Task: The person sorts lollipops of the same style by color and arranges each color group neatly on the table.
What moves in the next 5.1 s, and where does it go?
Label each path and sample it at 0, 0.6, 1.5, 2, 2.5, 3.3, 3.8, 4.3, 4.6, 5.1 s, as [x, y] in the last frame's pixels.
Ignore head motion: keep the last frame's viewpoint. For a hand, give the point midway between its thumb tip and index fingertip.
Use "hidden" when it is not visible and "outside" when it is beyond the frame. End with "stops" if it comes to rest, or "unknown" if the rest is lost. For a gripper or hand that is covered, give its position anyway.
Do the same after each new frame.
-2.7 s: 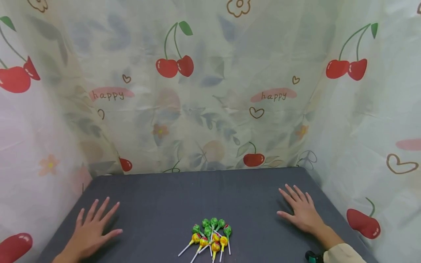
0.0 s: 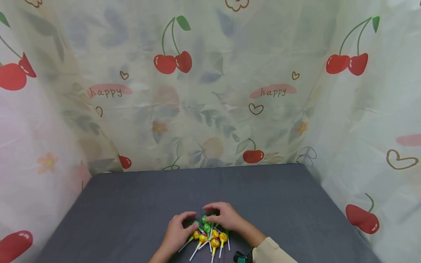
green lollipop: [196, 225] [196, 225] [181, 208] [169, 200] [165, 200] stops
green lollipop: [205, 219] [205, 219] [205, 219] [205, 219] [205, 220] [206, 219] [207, 214] [206, 207] [205, 210] [200, 205]
left hand: [198, 217] [199, 218] [183, 203] [174, 196] [169, 196] stops
right hand: [204, 211] [203, 215] [203, 215] [204, 216] [204, 217] [205, 216] [205, 211] [204, 203] [203, 207] [198, 202]

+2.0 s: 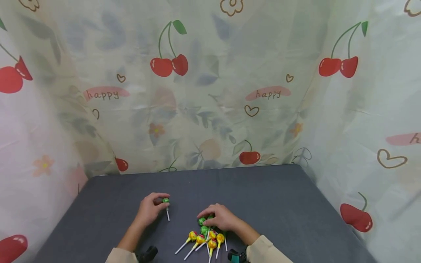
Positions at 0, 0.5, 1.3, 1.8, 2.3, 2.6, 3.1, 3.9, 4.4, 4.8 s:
green lollipop: [202, 221] [202, 221] [203, 220] [204, 215] [203, 208] [202, 212] [196, 206] [183, 192] [175, 201] [172, 203]
right hand: [201, 217] [201, 218] [202, 217] [202, 212] [201, 204] [200, 208] [194, 203] [183, 189] [176, 197] [173, 200]

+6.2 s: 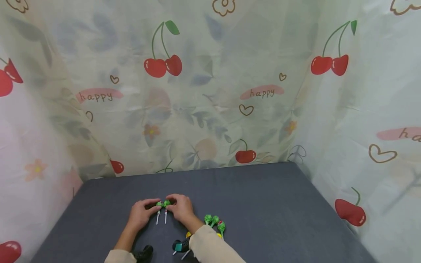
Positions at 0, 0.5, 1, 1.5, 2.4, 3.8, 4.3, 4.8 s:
green lollipop: [208, 218] [208, 218] [208, 218] [208, 218] [208, 219] [200, 200] [191, 194] [183, 199]
right hand: [168, 200] [171, 197] [176, 193] [189, 195] [204, 212] [197, 198] [190, 191] [183, 195]

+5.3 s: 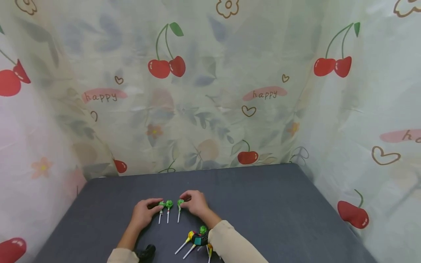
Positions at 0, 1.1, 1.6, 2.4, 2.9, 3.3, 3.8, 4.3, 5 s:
green lollipop: [217, 220] [217, 220] [217, 220] [217, 220] [217, 220] [217, 220] [217, 220] [217, 220] [217, 208]
right hand: [181, 199] [178, 199] [179, 198] [188, 196] [202, 202] [210, 208] [213, 215] [213, 218] [214, 206]

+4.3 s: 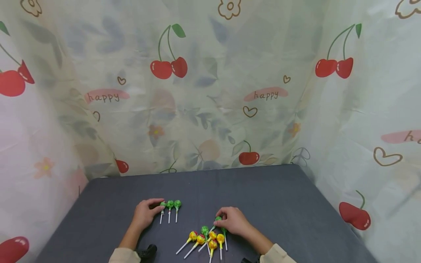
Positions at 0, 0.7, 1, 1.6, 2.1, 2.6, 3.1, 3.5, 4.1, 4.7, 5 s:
green lollipop: [218, 220] [218, 209] [215, 200] [207, 191] [200, 193] [193, 199] [189, 202] [186, 203] stops
right hand: [215, 218] [215, 206] [213, 198] [204, 189] [199, 191] [193, 197] [188, 200] [186, 201] stops

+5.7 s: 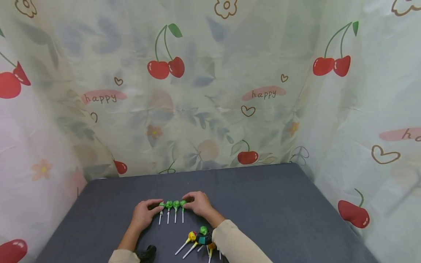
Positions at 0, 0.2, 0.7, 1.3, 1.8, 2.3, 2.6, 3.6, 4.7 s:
green lollipop: [203, 230] [203, 230] [203, 230] [203, 230] [203, 230] [203, 230] [203, 230] [201, 211] [193, 203]
right hand: [184, 200] [184, 200] [187, 198] [197, 201] [200, 218] [201, 226] [202, 228] [199, 210] [193, 200]

